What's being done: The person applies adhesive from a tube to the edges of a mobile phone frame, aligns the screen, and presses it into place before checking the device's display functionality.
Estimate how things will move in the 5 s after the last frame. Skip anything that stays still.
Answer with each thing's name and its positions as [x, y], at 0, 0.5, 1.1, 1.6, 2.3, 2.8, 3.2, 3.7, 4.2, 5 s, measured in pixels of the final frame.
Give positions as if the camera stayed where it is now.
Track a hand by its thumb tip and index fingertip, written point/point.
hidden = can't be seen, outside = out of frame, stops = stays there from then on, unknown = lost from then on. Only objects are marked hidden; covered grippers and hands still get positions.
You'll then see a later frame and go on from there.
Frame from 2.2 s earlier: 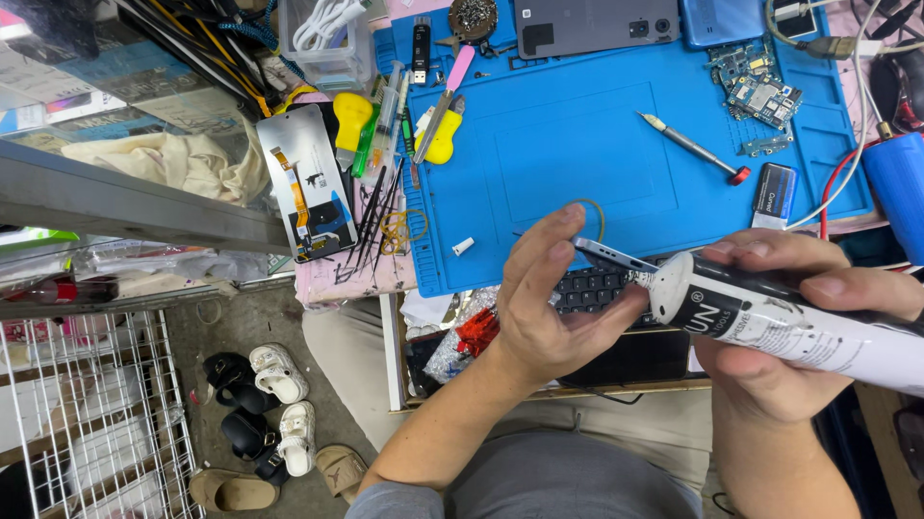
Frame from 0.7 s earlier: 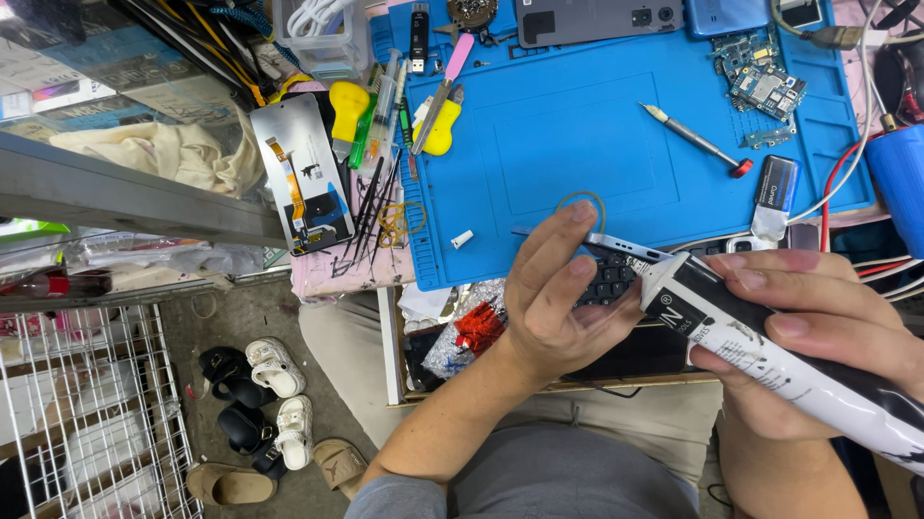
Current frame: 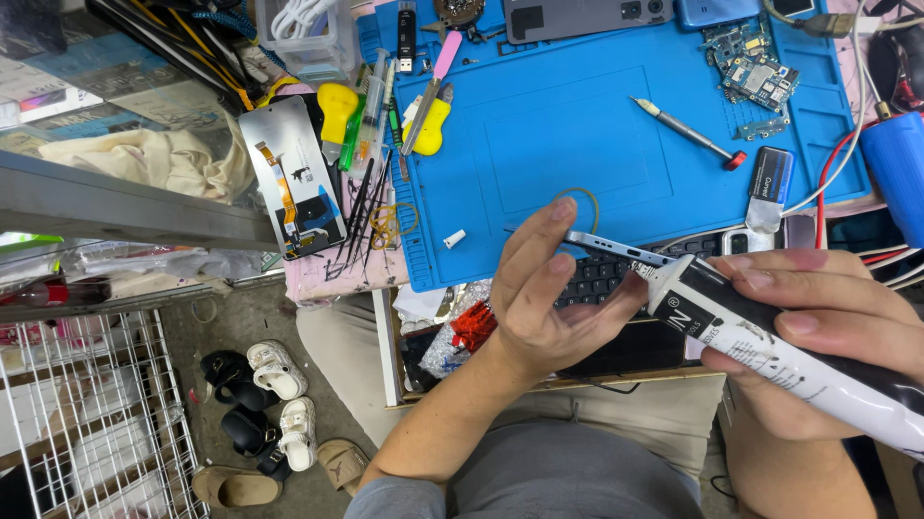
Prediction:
light blue smartphone: [618, 251] [609, 249] [600, 241] [597, 244] [589, 241] [571, 221] [565, 244] [579, 266] [575, 336] [584, 349]
black and white T-7000 glue tube: [791, 360] [806, 362] [819, 356] [815, 358] [811, 357] [750, 214] [622, 175] [622, 197] stops
left hand: [645, 268]/[564, 257] [632, 263]/[545, 251] [629, 255]/[579, 233] [626, 258]/[600, 221] [621, 254]/[584, 210] [606, 242]/[564, 192] [595, 280]/[544, 248] [595, 323]/[582, 273] [602, 389]/[572, 345] [588, 489]/[622, 398]
right hand: [695, 338]/[801, 316] [710, 335]/[808, 318] [722, 334]/[818, 318] [718, 341]/[813, 321] [711, 335]/[798, 314] [720, 232]/[749, 179] [594, 206]/[641, 133] [615, 297]/[633, 160] [602, 407]/[565, 249] [635, 444]/[559, 290]

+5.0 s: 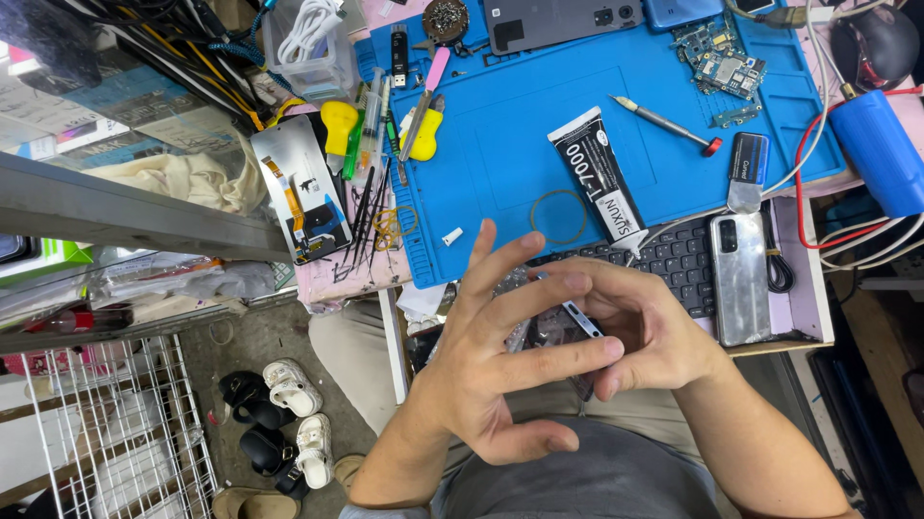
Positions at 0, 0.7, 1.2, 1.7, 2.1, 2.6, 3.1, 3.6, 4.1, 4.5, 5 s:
light blue smartphone: [572, 320] [578, 344] [586, 357] [593, 371] [592, 366] [587, 347] [584, 347] [582, 351] [581, 352] [579, 358] [583, 359]
left hand: [577, 442]/[603, 355] [583, 443]/[599, 346] [576, 429]/[582, 335] [567, 426]/[565, 317] [528, 412]/[547, 297] [554, 413]/[569, 314] [573, 435]/[596, 345] [582, 470]/[601, 362] [588, 471]/[593, 366] [590, 450]/[595, 349] [557, 412]/[572, 347]
right hand: [619, 400]/[548, 271] [626, 413]/[554, 275] [628, 432]/[557, 301] [631, 444]/[561, 313] [630, 438]/[566, 304] [633, 414]/[567, 274] [632, 403]/[558, 274] [634, 409]/[553, 286] [617, 399]/[551, 284] [622, 393]/[548, 282] [633, 383]/[550, 278]

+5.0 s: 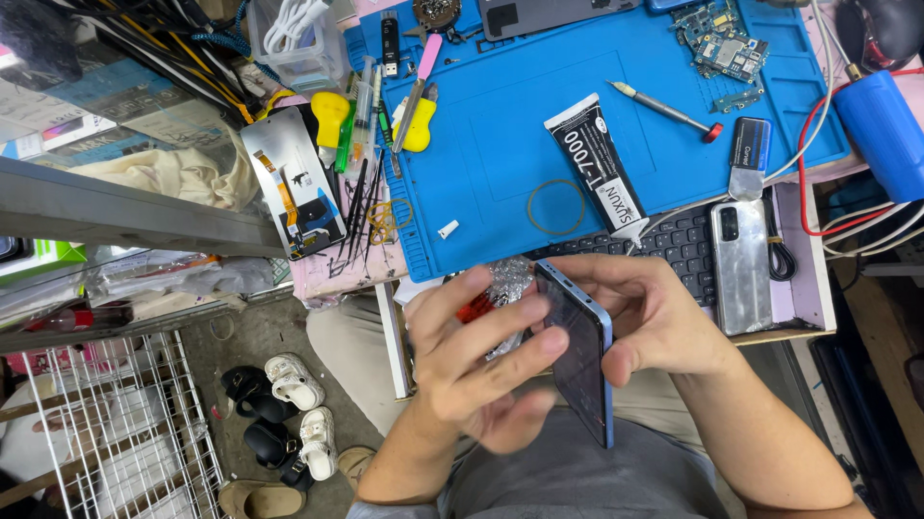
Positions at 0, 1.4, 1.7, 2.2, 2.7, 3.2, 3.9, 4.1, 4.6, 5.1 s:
light blue smartphone: [580, 350] [589, 370] [582, 362] [605, 384] [602, 421] [614, 415] [631, 411] [629, 414] [617, 375] [617, 361]
left hand: [553, 406]/[566, 339] [589, 381]/[578, 269] [580, 375]/[577, 271] [464, 264]/[455, 222] [476, 272]/[472, 256] [595, 271]/[642, 253] [587, 267]/[603, 250] [599, 298]/[600, 256] [580, 358]/[588, 270] [602, 298]/[624, 208]
right hand: [631, 374]/[545, 267] [622, 318]/[550, 273] [616, 336]/[546, 269] [660, 452]/[569, 329] [663, 492]/[558, 372] [677, 458]/[564, 352] [675, 429]/[570, 337] [683, 438]/[574, 338] [678, 365]/[583, 271] [644, 339]/[576, 280]

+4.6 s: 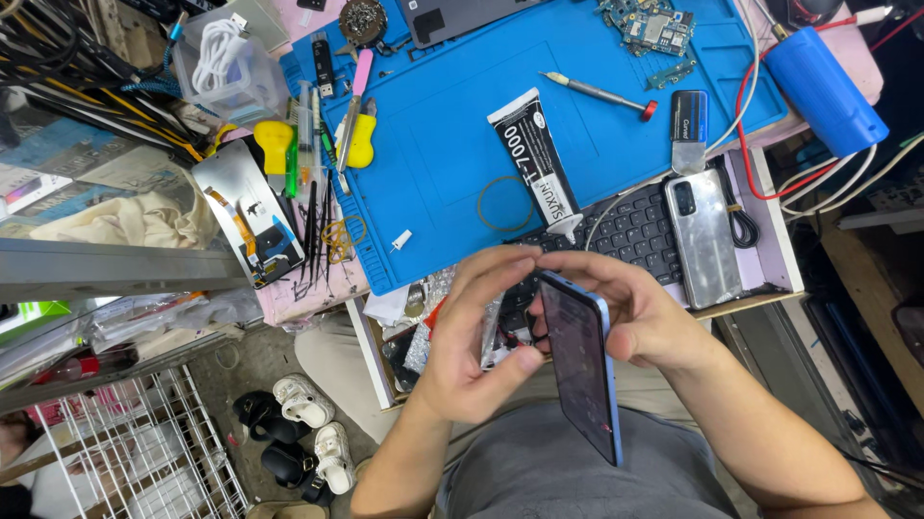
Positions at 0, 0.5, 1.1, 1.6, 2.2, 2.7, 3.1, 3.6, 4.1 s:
light blue smartphone: [580, 363] [579, 349] [663, 293] [651, 299] [639, 303] [642, 330] [642, 342] [647, 355] [650, 368]
left hand: [532, 354]/[527, 266] [553, 289]/[561, 197] [556, 302]/[574, 260] [548, 312]/[575, 267] [549, 298]/[555, 259] [555, 295]/[604, 256] [582, 289]/[617, 261] [518, 279]/[604, 268] [530, 311]/[590, 281]
right hand: [629, 347]/[541, 263] [600, 324]/[538, 272] [704, 290]/[645, 228] [683, 297]/[639, 228] [672, 307]/[628, 234] [669, 324]/[623, 246] [645, 337]/[611, 253] [654, 341]/[602, 259] [654, 359]/[595, 267]

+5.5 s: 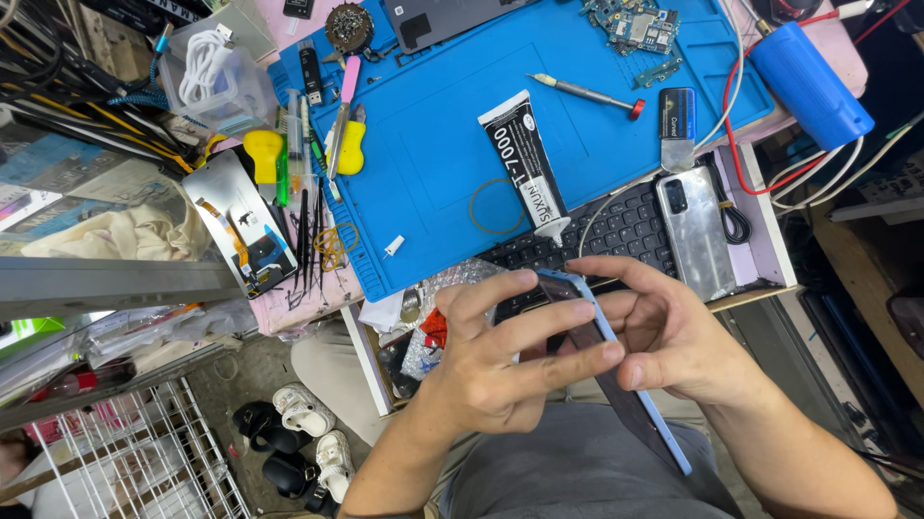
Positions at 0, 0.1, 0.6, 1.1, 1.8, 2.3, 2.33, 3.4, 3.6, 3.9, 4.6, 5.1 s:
light blue smartphone: [618, 372] [619, 369] [596, 359] [588, 362] [577, 347] [565, 356] [567, 358] [545, 331] [561, 346] [590, 344] [639, 343] [626, 285]
left hand: [552, 356]/[607, 344] [539, 345]/[570, 314] [576, 288]/[539, 204] [571, 289]/[550, 221] [499, 274]/[498, 235] [542, 350]/[535, 240] [543, 352]/[537, 240] [521, 336]/[488, 293] [535, 361]/[540, 312] [546, 374]/[576, 376] [447, 239]/[436, 226] [415, 259]/[409, 248]
right hand: [635, 370]/[574, 265] [630, 369]/[573, 262] [592, 371]/[592, 249] [584, 374]/[582, 252] [594, 380]/[570, 262] [616, 405]/[566, 328] [617, 405]/[568, 331] [574, 334]/[573, 308] [566, 348]/[567, 319] [573, 355]/[568, 335] [660, 324]/[656, 296] [620, 234]/[591, 202]

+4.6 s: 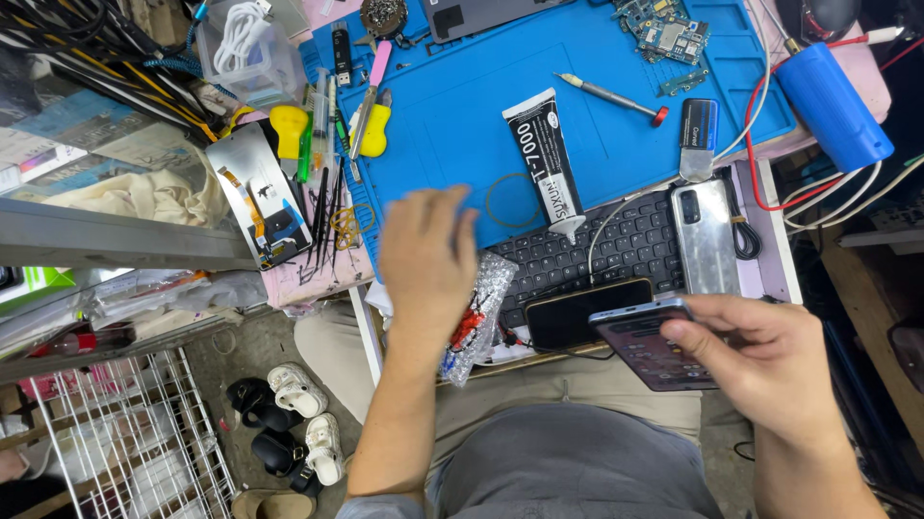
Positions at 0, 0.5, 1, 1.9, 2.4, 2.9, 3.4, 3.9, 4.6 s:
light blue smartphone: [653, 343] [647, 285] [620, 297] [642, 217] [564, 129] [549, 98] stops
black and white T-7000 glue tube: [544, 160] [544, 160] [531, 169] [507, 155] [439, 98] [465, 122] [599, 204] [582, 214] [585, 228]
small white tube cap: [426, 228] [432, 232] [510, 265] hidden hidden [381, 117] [396, 131] [507, 155] [519, 170]
left hand: [472, 219]/[463, 205] [436, 236]/[433, 225] [515, 271]/[505, 261] [529, 201]/[475, 145] [438, 139]/[396, 98] [452, 178]/[426, 126] [398, 142]/[393, 112] [498, 155]/[504, 142] [507, 171]/[519, 160]
right hand: [674, 328]/[673, 300] [647, 233]/[619, 199] [600, 250]/[562, 215] [696, 228]/[682, 224] [577, 206]/[557, 190] [556, 229]/[563, 150] [575, 256]/[580, 206] [563, 263]/[566, 203] [564, 277]/[565, 213]

